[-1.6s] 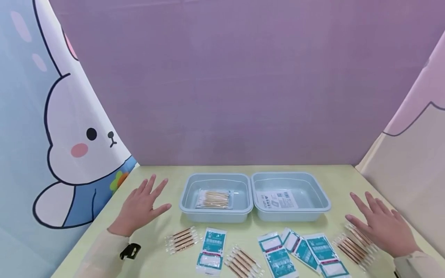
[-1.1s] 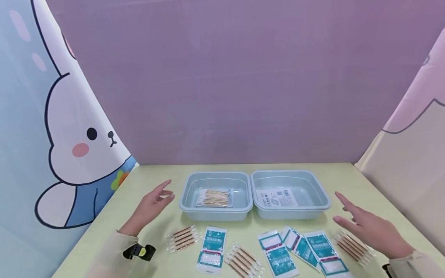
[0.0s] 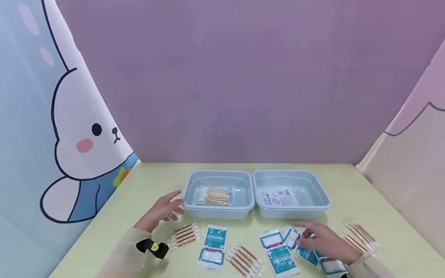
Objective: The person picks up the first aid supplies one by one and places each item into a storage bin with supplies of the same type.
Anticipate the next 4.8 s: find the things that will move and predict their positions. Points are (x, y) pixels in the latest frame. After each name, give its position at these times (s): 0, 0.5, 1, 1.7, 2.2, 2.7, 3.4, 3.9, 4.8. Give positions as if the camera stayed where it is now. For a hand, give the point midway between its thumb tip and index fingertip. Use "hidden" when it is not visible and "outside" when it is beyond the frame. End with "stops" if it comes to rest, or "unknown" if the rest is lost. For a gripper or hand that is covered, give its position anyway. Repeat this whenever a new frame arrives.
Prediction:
right hand: (294, 234) (273, 247) (254, 249) (247, 253) (245, 258) (245, 257) (250, 264) (246, 258) (243, 252)

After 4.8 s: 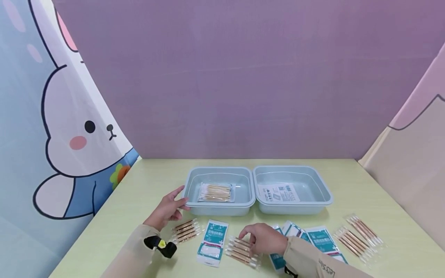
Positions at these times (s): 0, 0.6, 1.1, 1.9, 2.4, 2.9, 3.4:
clear pack of brown cotton swabs: (243, 252) (242, 241) (235, 224) (231, 198) (229, 193) (232, 186) (229, 185)
right hand: (243, 249) (242, 241) (236, 224) (232, 197) (230, 192) (232, 185) (230, 183)

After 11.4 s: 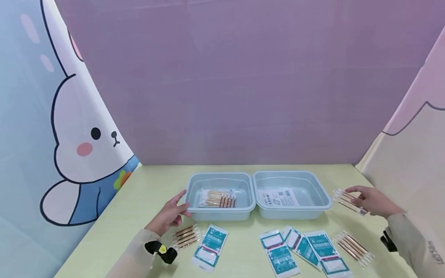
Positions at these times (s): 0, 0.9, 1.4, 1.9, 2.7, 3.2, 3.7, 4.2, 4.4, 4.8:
clear pack of brown cotton swabs: (350, 202) (321, 193) (301, 188) (284, 185) (263, 182) (248, 181) (235, 180) (224, 181) stops
right hand: (348, 197) (319, 190) (297, 185) (281, 181) (260, 178) (246, 177) (230, 177) (220, 178) stops

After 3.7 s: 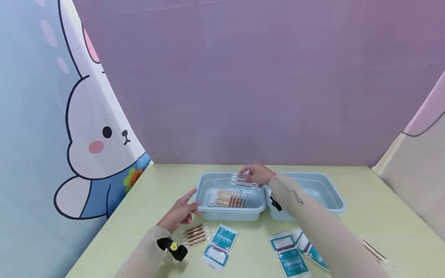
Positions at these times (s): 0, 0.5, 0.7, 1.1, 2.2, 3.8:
clear pack of brown cotton swabs: (245, 181) (234, 181) (232, 181) (232, 183) (231, 199) (231, 199)
right hand: (240, 177) (230, 178) (229, 178) (228, 180) (240, 186) (300, 240)

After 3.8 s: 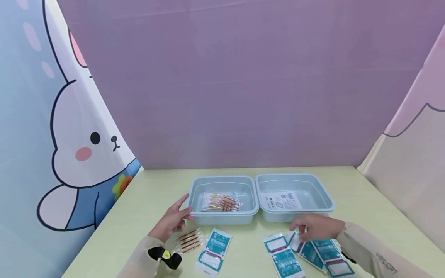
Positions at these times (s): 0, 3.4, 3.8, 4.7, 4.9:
clear pack of brown cotton swabs: hidden (353, 245) (349, 242) (344, 233) (339, 232)
right hand: (293, 238) (353, 245) (346, 238) (343, 230) (340, 230)

